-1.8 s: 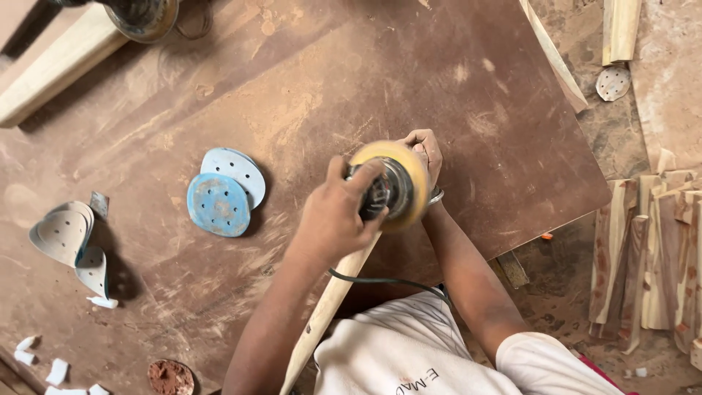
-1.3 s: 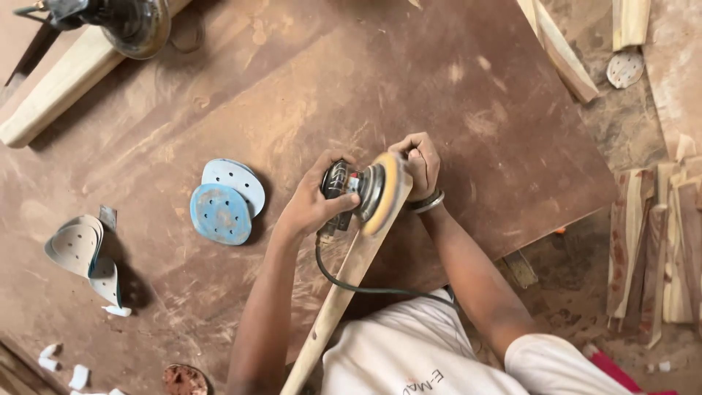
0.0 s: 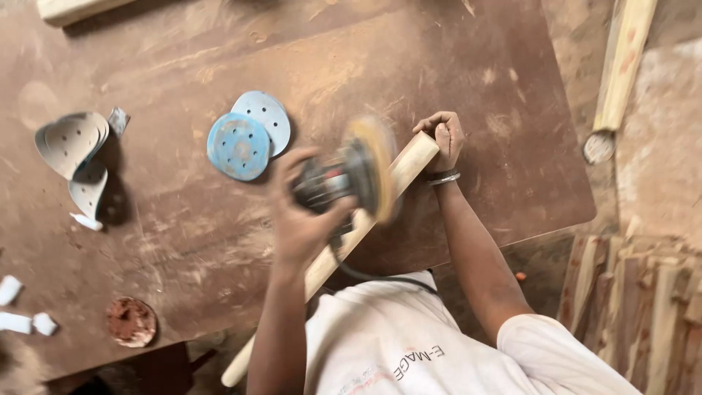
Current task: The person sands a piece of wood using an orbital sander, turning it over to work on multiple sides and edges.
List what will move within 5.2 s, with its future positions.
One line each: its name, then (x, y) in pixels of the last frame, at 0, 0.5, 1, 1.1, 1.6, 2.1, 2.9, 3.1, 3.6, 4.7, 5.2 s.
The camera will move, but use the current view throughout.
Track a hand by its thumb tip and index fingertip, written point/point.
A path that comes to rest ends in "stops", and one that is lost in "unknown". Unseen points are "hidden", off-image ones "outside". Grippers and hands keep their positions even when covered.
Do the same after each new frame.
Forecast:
long tapered wooden plank: (338, 248) (332, 265) (331, 267) (336, 258) (383, 175) (377, 173) (377, 173) (372, 183) (379, 189) (381, 153) (374, 154)
black orbital sander with yellow pad: (342, 181) (238, 325) (221, 366) (219, 371) (232, 351) (250, 283) (339, 112) (351, 114) (351, 165) (226, 212) (196, 253)
left hand: (357, 202)/(318, 152) (231, 329)/(212, 316) (216, 374)/(206, 363) (215, 382)/(205, 369) (231, 363)/(218, 347) (254, 298)/(235, 278) (307, 242)/(291, 215) (303, 229)/(276, 199) (294, 210)/(292, 207) (365, 161)/(358, 154) (360, 163)/(356, 155)
right hand: (440, 123)/(431, 119) (367, 184)/(371, 182) (290, 340)/(279, 314) (299, 326)/(289, 303) (338, 218)/(332, 204) (303, 287)/(290, 284) (340, 118)/(337, 84) (353, 117)/(341, 80) (354, 174)/(347, 154) (228, 217)/(208, 198) (206, 254)/(185, 243)

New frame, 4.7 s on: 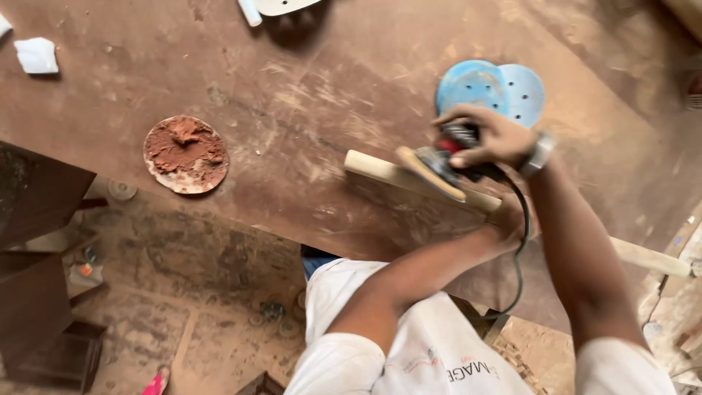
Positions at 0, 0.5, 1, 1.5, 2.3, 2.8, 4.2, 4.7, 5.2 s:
long tapered wooden plank: (510, 211) (511, 209) (523, 213) (518, 199) (514, 197) (503, 202) (509, 195) (497, 196) (512, 204)
black orbital sander with yellow pad: (448, 157) (366, 151) (400, 158) (390, 176) (405, 180) (405, 161) (501, 156) (449, 164) (475, 181)
left hand: (538, 223)/(535, 212) (538, 223)/(538, 213) (537, 218)/(539, 207) (531, 219)/(534, 209) (523, 215)/(529, 206) (513, 213)/(521, 204) (407, 214)/(410, 184) (405, 172)/(394, 160) (411, 185)/(394, 170)
right hand: (453, 166)/(437, 122) (380, 166)/(365, 131) (406, 165)/(388, 141) (407, 197)/(391, 157) (413, 197)/(393, 155) (404, 166)/(393, 145) (500, 173)/(487, 128) (450, 171)/(441, 144) (469, 182)/(470, 155)

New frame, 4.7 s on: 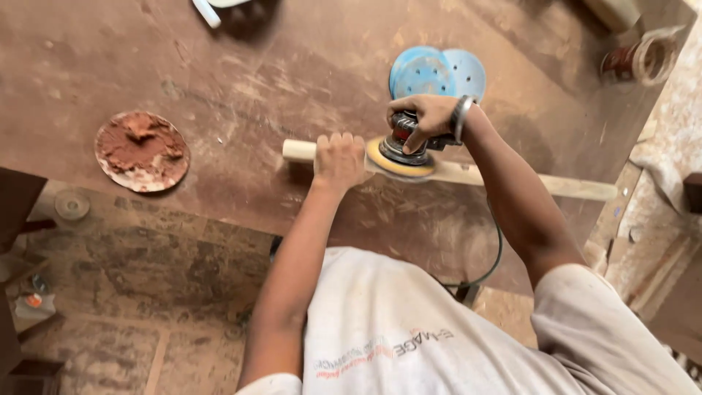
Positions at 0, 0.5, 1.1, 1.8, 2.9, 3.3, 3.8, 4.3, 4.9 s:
long tapered wooden plank: (452, 171) (466, 176) (470, 175) (458, 179) (475, 194) (438, 188) (471, 186) (457, 194) (443, 189)
black orbital sander with yellow pad: (405, 145) (429, 158) (440, 195) (469, 242) (453, 235) stops
left hand: (367, 160)/(354, 150) (373, 171)/(356, 159) (363, 168)/(352, 161) (510, 206)/(523, 177) (474, 203)/(466, 181) (535, 216)/(537, 192) (361, 183)/(350, 163) (332, 170)/(342, 157) (323, 185)/(327, 149)
right hand: (407, 151)/(395, 127) (425, 160)/(423, 135) (437, 212)/(436, 190) (455, 247)/(496, 235) (632, 213)/(613, 213) (606, 203)/(588, 199) (612, 196)/(608, 183) (599, 224)/(592, 210) (569, 220)/(568, 206)

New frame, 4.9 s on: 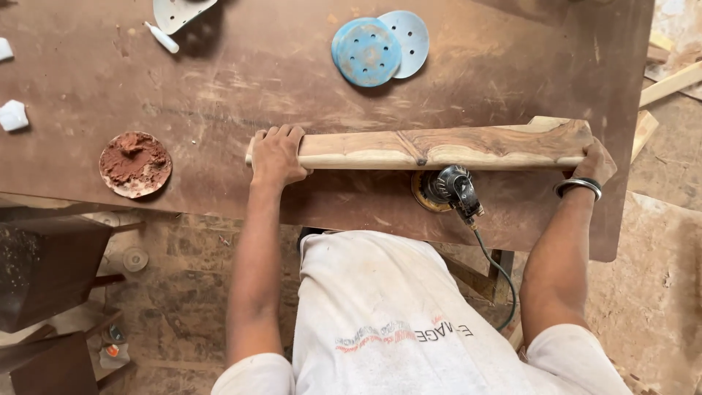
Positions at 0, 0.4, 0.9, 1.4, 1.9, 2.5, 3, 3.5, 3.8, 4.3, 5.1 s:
long tapered wooden plank: (428, 148) (423, 147) (416, 152) (412, 145) (413, 141) (420, 147) (419, 145) (417, 144) (417, 144) (421, 144) (421, 148)
left hand: (307, 170)/(300, 137) (302, 168)/(296, 138) (302, 168)/(301, 130) (301, 162)/(296, 123) (300, 161)/(294, 124) (304, 164)/(304, 118) (306, 163)/(299, 126) (308, 167)/(296, 131) (306, 165)/(286, 117) (324, 160)/(293, 125) (299, 155)/(244, 136)
right hand: (589, 146)/(586, 132) (583, 148)/(578, 140) (582, 147)/(583, 141) (576, 145)/(582, 135) (582, 141)/(582, 147) (582, 147)/(580, 154) (591, 152)/(582, 159) (584, 142)/(580, 149) (577, 145)/(573, 149) (576, 151)/(574, 156) (564, 155)/(547, 149)

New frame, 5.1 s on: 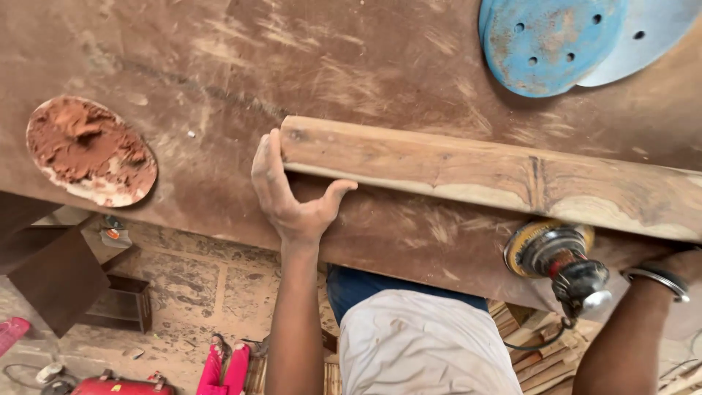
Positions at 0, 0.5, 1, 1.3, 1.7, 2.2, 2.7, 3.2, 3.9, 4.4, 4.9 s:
long tapered wooden plank: (543, 184) (517, 194) (502, 185) (499, 186) (511, 178) (516, 175) (447, 149) (461, 150) (449, 155) (423, 138) (412, 138)
small white glue tube: outside outside outside outside outside outside outside outside (504, 246) (613, 256) (624, 252)
left hand: (360, 181)/(273, 134) (344, 187)/(267, 143) (317, 181)/(245, 142) (315, 177)/(242, 137) (319, 166)/(239, 123) (315, 162)/(241, 119) (437, 31)/outside outside (418, 208)/(409, 188) (504, 220)/(500, 197) (511, 220)/(511, 202)
right hand: outside outside outside/(696, 228) outside/(689, 234) outside/(693, 247) outside/(697, 246) (679, 221)/(686, 224) (655, 225)/(659, 228) (693, 236)/(694, 238) (672, 231)/(699, 244) (654, 230)/(675, 242)

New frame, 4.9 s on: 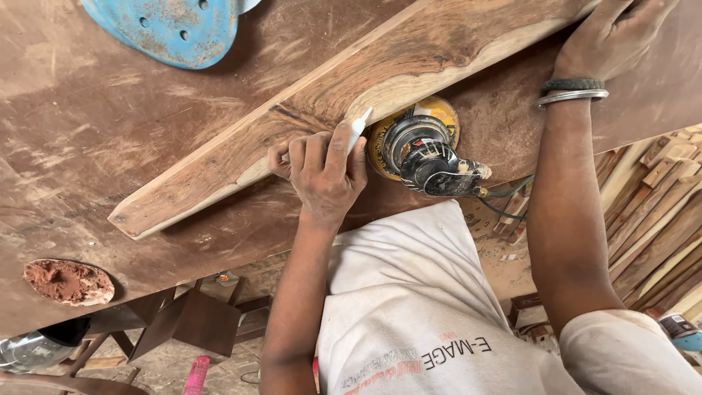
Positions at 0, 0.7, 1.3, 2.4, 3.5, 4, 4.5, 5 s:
long tapered wooden plank: (327, 104) (317, 113) (314, 112) (322, 102) (321, 97) (325, 92) (329, 95) (312, 99)
black orbital sander with yellow pad: (423, 155) (423, 155) (423, 155) (423, 155) (423, 155) (423, 155) (423, 155) (411, 131)
small white glue tube: (356, 128) (377, 121) (390, 116) (353, 132) (351, 137) (346, 140) (289, 161) (182, 151)
left hand: (361, 137)/(347, 123) (379, 132)/(364, 118) (386, 130)/(373, 114) (359, 137)/(347, 124) (359, 139)/(346, 127) (352, 142)/(339, 130) (305, 161)/(291, 140) (223, 122)/(213, 110)
right hand: outside outside/(612, 9) outside/(606, 1) outside outside outside unknown

